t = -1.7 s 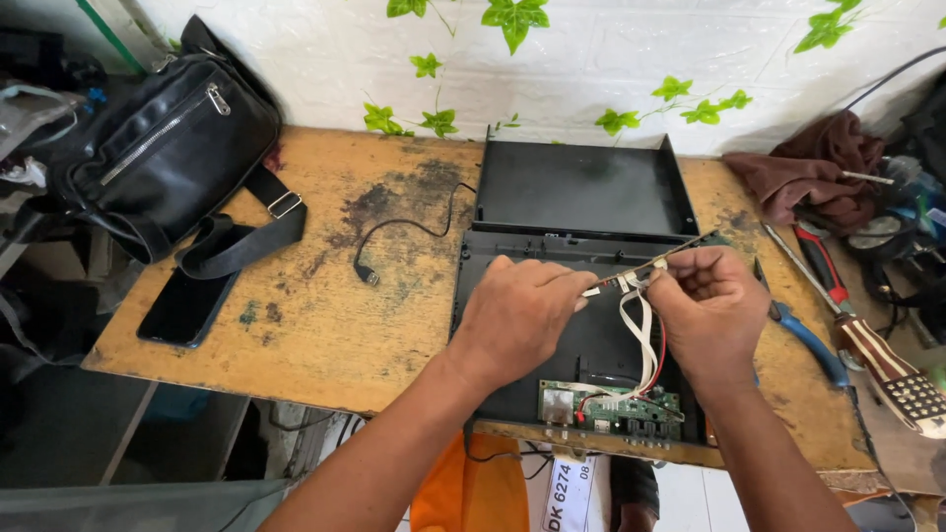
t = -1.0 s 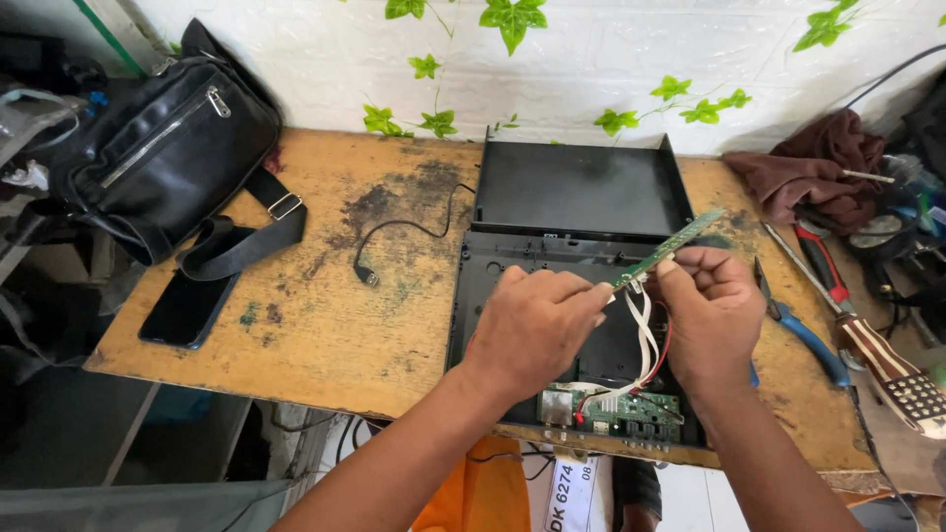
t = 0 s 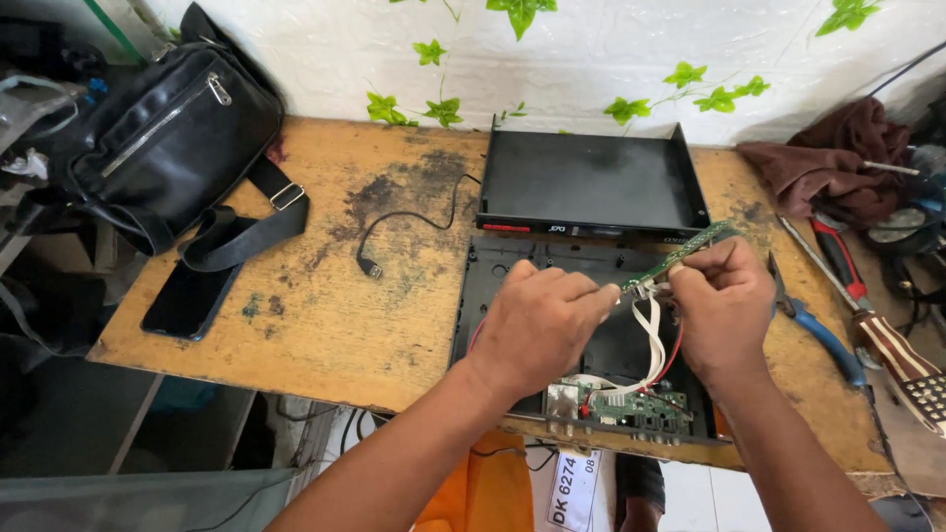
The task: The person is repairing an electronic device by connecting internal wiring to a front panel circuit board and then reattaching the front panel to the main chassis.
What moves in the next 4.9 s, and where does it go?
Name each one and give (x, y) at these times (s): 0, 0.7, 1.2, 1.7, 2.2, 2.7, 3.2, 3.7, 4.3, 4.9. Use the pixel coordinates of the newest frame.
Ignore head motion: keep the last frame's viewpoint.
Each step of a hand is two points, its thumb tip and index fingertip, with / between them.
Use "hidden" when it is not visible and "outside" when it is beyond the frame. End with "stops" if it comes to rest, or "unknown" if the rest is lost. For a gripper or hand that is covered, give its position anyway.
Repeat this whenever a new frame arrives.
long narrow front panel circuit board: (670, 260) (623, 266) (602, 274) stops
left hand: (606, 304)/(623, 289) (574, 283)/(585, 264) (562, 266)/(577, 256) (568, 270)/(581, 260) (565, 269)/(566, 253) (545, 265)/(546, 248) (540, 262)/(541, 255) (527, 278)/(545, 258) (525, 269)/(539, 256) (521, 267)/(536, 255)
right hand: (680, 268)/(686, 260) (639, 273)/(664, 254) (613, 282)/(624, 263) (605, 287)/(613, 272) (616, 280)/(624, 264) (622, 281)/(623, 263) (676, 273)/(684, 254) (668, 282)/(669, 257) (683, 275)/(688, 262) (682, 278)/(687, 265)

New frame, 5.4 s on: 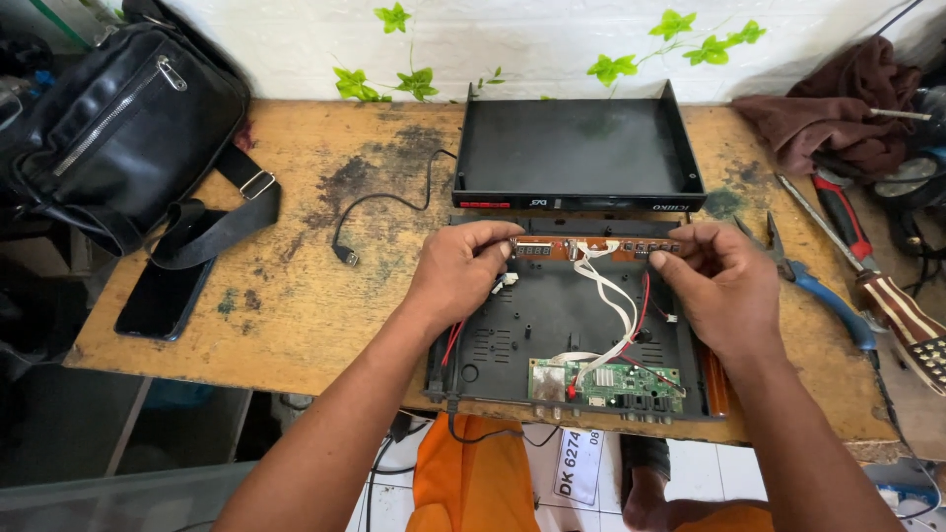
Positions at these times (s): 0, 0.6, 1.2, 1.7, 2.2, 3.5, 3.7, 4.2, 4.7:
long narrow front panel circuit board: (594, 248) (588, 256) (594, 250) (594, 250) (594, 250) (622, 196) stops
black chassis base with green main board: (568, 315) (568, 315) (568, 315) (569, 314) (568, 310) (581, 258) stops
long screwdriver with orange handle: (711, 359) (711, 359) (711, 359) (711, 359) (726, 326) (869, 387) (852, 367) (724, 198) (886, 208)
left hand: (505, 246)/(520, 231) (504, 264)/(503, 238) (458, 261)/(436, 227) (451, 261)/(438, 248) (445, 251)/(439, 244) (438, 203)/(435, 185) (437, 205)/(435, 185) (462, 217)/(439, 175) (469, 237)/(435, 189)
right hand: (657, 255)/(672, 239) (660, 258)/(668, 246) (700, 280)/(707, 273) (706, 308)/(712, 292) (734, 308)/(713, 296) (918, 339)/(878, 332) (773, 337)/(747, 350) (707, 308)/(718, 282) (774, 304)/(762, 297)

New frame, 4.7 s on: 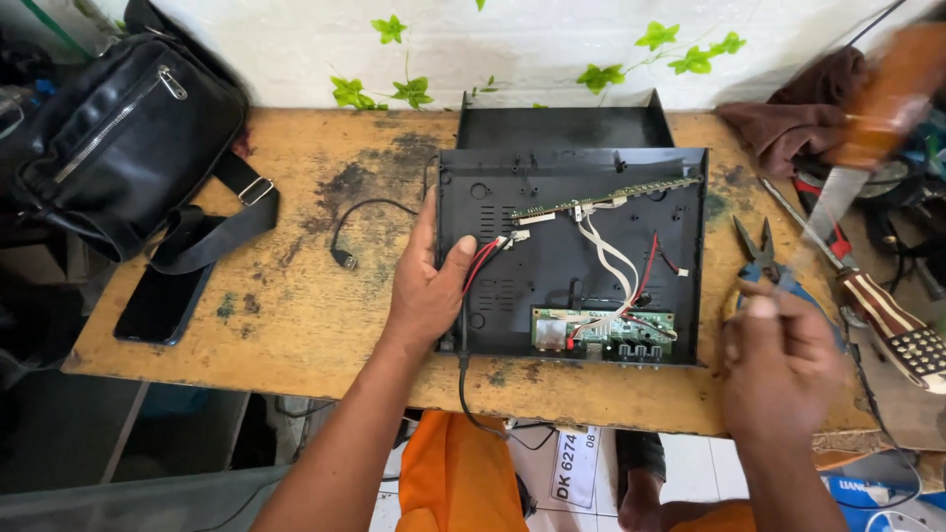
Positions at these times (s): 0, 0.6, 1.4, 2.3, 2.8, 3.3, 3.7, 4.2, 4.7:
long screwdriver with orange handle: (838, 195) (867, 319) (829, 352) (809, 354) (807, 361) (807, 361) (806, 355) (824, 364) (819, 368)
right hand: (758, 299)/(747, 292) (771, 308)/(769, 315) (740, 321)/(723, 335) (717, 336)/(713, 328) (712, 336)/(709, 326) (710, 338)/(703, 328) (711, 334)/(707, 325) (737, 341)/(729, 342) (721, 338)/(711, 333)

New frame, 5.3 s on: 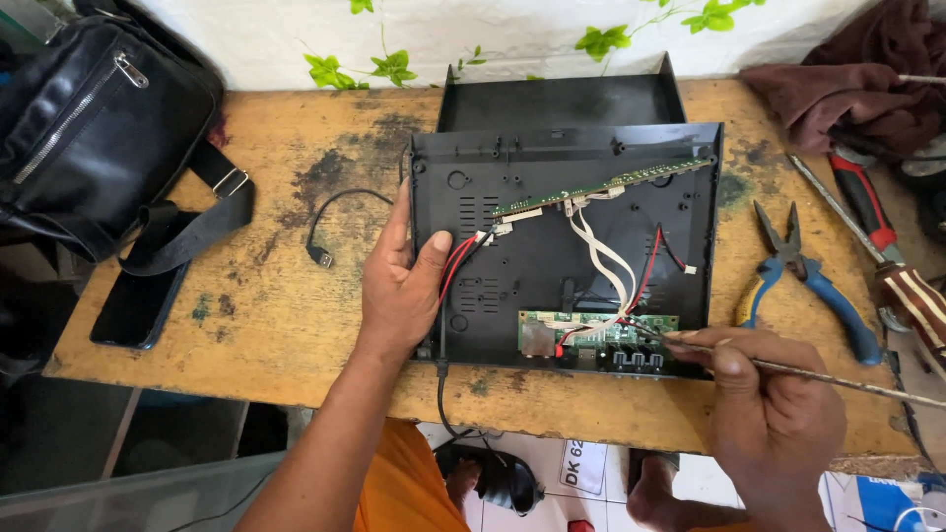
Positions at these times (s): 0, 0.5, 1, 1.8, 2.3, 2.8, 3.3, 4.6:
long screwdriver with orange handle: (835, 380) (848, 386) (838, 400) (836, 400) (831, 411) (843, 392) (813, 376) (867, 389)
left hand: (440, 237)/(405, 186) (442, 235)/(404, 185) (441, 235)/(407, 185) (442, 233)/(405, 184) (442, 233)/(405, 185) (443, 234)/(405, 186) (441, 235)/(405, 186) (417, 246)/(414, 213)
right hand: (727, 346)/(708, 345) (720, 348)/(707, 351) (710, 350)/(696, 345) (707, 353)/(697, 352) (696, 360)/(695, 349) (703, 354)/(695, 354) (684, 353)/(673, 354) (758, 355)/(746, 350)

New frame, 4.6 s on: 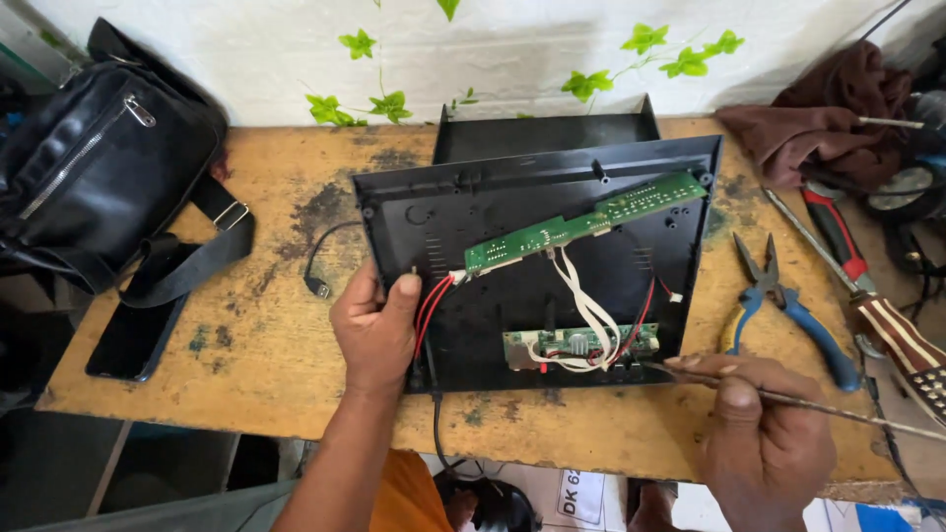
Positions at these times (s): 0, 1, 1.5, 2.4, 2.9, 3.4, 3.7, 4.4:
long narrow front panel circuit board: (587, 225) (592, 253) (605, 250) (605, 238) (603, 238) (603, 237) (599, 236) (591, 229)
long screwdriver with orange handle: (840, 412) (833, 476) (840, 422) (816, 314) (817, 306) (819, 301) (822, 302) (844, 339)
left hand: (412, 277)/(408, 245) (414, 291)/(401, 275) (424, 284)/(409, 266) (428, 276)/(418, 272) (429, 275)/(403, 301) (430, 276)/(379, 312) (428, 274)/(381, 311) (427, 271)/(418, 262)
right hand: (738, 381)/(727, 376) (677, 396)/(673, 386) (677, 374)/(672, 367) (708, 330)/(699, 343) (707, 326)/(703, 341) (703, 327)/(701, 341) (703, 326)/(699, 346) (730, 334)/(724, 348)

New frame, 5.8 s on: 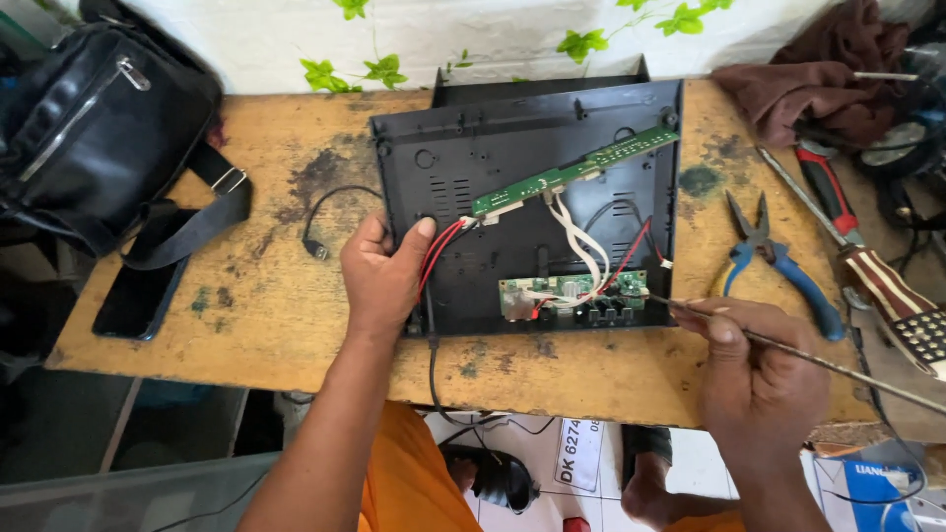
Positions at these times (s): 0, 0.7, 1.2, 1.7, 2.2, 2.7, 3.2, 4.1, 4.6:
long screwdriver with orange handle: (835, 368) (835, 363) (854, 349) (844, 352) (835, 357) (859, 362) (837, 367) (942, 367) (893, 348)
right hand: (726, 318)/(718, 317) (715, 312)/(704, 311) (732, 310)/(720, 308) (729, 310)/(715, 308) (724, 307)/(708, 308) (731, 317)/(710, 319) (720, 319)/(716, 320) (723, 308)/(698, 311) (735, 309)/(711, 310)

